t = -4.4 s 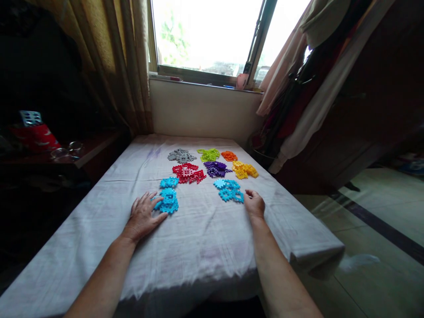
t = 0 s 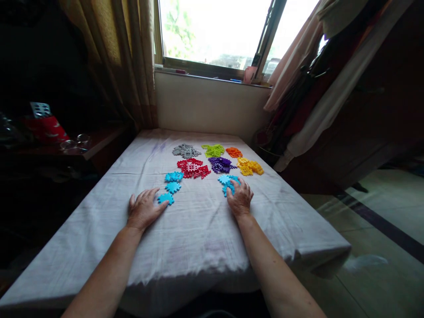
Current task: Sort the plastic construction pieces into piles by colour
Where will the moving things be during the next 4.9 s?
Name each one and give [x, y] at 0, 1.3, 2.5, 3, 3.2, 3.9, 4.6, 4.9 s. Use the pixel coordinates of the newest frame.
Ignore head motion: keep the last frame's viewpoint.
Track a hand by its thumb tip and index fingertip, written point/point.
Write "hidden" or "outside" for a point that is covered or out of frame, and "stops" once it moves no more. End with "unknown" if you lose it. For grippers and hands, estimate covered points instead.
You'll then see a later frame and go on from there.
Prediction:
light blue solid square piece: [173, 187] [173, 187] [204, 198] [236, 183] [236, 183] [236, 183] [236, 183] hidden
light blue window piece: [174, 177] [174, 177] [174, 177] [177, 175] [179, 176] [177, 176] [227, 176] [237, 179]
left hand: [165, 200]/[160, 190] [173, 198]/[171, 188] [197, 206]/[197, 188] [177, 181]/[174, 170] [179, 180]/[180, 171] [178, 182]/[180, 174] [222, 177]/[227, 172] [238, 183]/[237, 175]
right hand: [229, 188]/[230, 181] [224, 182]/[227, 176] [204, 202]/[205, 191] [243, 185]/[247, 182] [248, 184]/[248, 182] [248, 184]/[246, 183] [249, 182]/[246, 182] [250, 182]/[246, 182]

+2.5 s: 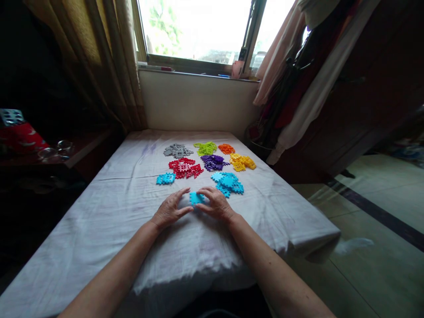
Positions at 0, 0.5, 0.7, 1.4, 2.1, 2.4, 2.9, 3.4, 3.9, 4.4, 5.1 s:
light blue solid square piece: [197, 198] [229, 180] [229, 180] [229, 180] [229, 180] hidden hidden hidden hidden hidden hidden
light blue window piece: [166, 178] [169, 177] [170, 177] [169, 178] [219, 174] [230, 176] [223, 176] [223, 176] [223, 176] [223, 176] hidden
light blue window piece: hidden hidden hidden hidden [162, 180] [162, 180] [162, 181] [194, 181] [170, 183] stops
bunch of yellow pieces: [242, 163] [242, 163] [242, 163] [242, 163] [242, 163] [242, 163] [242, 163] [242, 163] [242, 163] [233, 164] [196, 165]
left hand: [191, 207]/[189, 188] [169, 183]/[166, 172] [171, 182]/[172, 172] [170, 184]/[172, 175] [215, 175]/[219, 170] [230, 180]/[230, 172] [163, 185]/[158, 174] [194, 188]/[192, 178] [188, 181]/[186, 172] [148, 180]/[142, 177] [144, 179]/[142, 177]
right hand: [197, 202]/[197, 192] [236, 181]/[240, 178] [241, 180]/[240, 179] [241, 181]/[239, 180] [241, 178]/[239, 178] [242, 178]/[239, 178] [240, 179]/[238, 180] [240, 180]/[238, 180] [247, 165]/[247, 164] [235, 157]/[235, 157] [197, 157]/[197, 157]

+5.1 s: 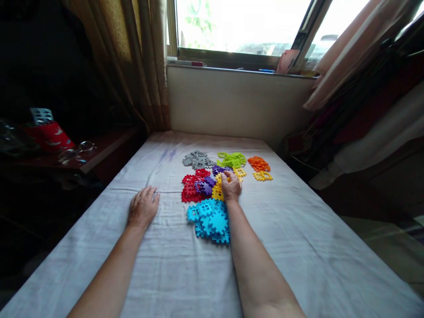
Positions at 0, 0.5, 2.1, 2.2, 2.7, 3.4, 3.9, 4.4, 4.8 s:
bunch of yellow pieces: [219, 186] [209, 185] [209, 185] [209, 185] hidden hidden hidden hidden hidden
bunch of orange pieces: [258, 164] [255, 163] [200, 179] [200, 179] [200, 179] [200, 179] hidden hidden hidden
bunch of lime green pieces: [231, 160] [231, 160] hidden [211, 165] hidden hidden hidden hidden hidden
bunch of grey pieces: [198, 160] [198, 160] [198, 160] [189, 158] [178, 167] hidden hidden hidden hidden
left hand: [156, 194]/[156, 189] [155, 195]/[153, 189] [155, 197]/[153, 190] [155, 197]/[153, 189] [157, 193]/[155, 187] [180, 217]/[174, 193] [204, 227]/[204, 200] [175, 167]/[170, 163] [178, 189]/[178, 180]
right hand: [222, 174]/[221, 173] [258, 156]/[258, 155] unknown

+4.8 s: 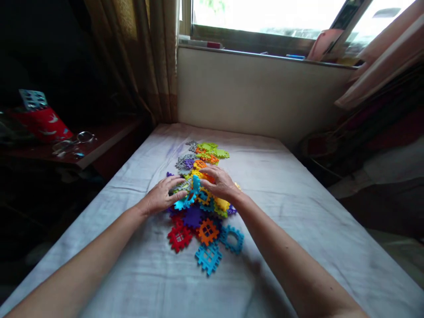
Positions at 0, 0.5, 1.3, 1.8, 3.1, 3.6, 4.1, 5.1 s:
purple square piece: hidden hidden hidden hidden [240, 212] [211, 172] [260, 208] hidden
left hand: [186, 193]/[185, 181] [191, 261]/[193, 220] [178, 229]/[175, 210] [205, 268]/[209, 240] [163, 223]/[164, 209] [166, 223]/[166, 208] stops
right hand: [200, 181]/[197, 172] [212, 266]/[210, 221] [226, 213]/[221, 202] [241, 218]/[234, 211] [243, 210]/[237, 205] [213, 175]/[208, 178] [262, 200]/[263, 196] [261, 199]/[259, 199]

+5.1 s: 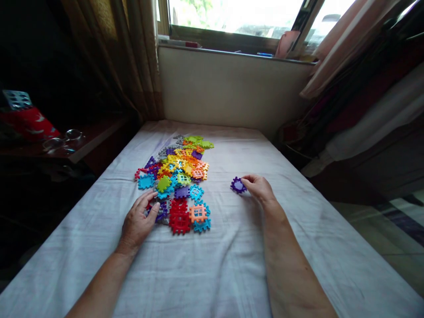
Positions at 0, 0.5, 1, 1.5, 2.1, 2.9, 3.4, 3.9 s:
purple ring piece: [238, 185] [241, 185] [248, 190] hidden hidden hidden hidden hidden
purple solid square piece: [182, 192] [182, 192] [180, 192] [224, 176] hidden hidden hidden hidden
purple open square piece: [160, 211] [160, 211] [155, 211] [149, 203] [172, 200] [244, 183] [244, 185] [244, 188]
purple toothed piece: hidden hidden hidden hidden hidden [153, 167] [153, 166] [192, 182]
left hand: [157, 203]/[157, 194] [151, 203]/[150, 196] [156, 216]/[156, 207] [153, 203]/[150, 199] [170, 201]/[172, 197] [150, 172]/[149, 169] [151, 170]/[148, 170] [187, 185]/[184, 183]
right hand: [239, 179]/[238, 180] [237, 185]/[236, 180] [186, 199]/[183, 194] [232, 176]/[229, 176] [224, 179]/[221, 180] [247, 180]/[245, 181] unknown

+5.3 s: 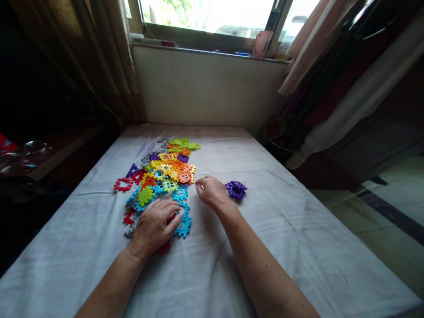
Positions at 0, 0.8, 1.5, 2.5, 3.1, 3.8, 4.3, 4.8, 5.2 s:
purple toothed piece: hidden [186, 182] [235, 184] stops
purple triangle piece: [132, 170] [132, 170] [132, 170] [133, 168] [133, 170] [216, 181] [220, 190] stops
purple window piece: [153, 156] [153, 156] [153, 156] [153, 156] [153, 156] [153, 156] [155, 156] [189, 165] [217, 172]
left hand: [181, 213]/[182, 211] [177, 209]/[180, 209] [177, 209]/[180, 209] [136, 171]/[130, 169] [135, 175]/[133, 175] [218, 188]/[216, 182] [164, 155]/[156, 154] unknown
right hand: [199, 184]/[197, 184] [188, 184]/[188, 183] [243, 175]/[241, 178] [243, 167]/[242, 169] [253, 172]/[250, 174] [251, 172]/[247, 175] [249, 172]/[245, 175] stops

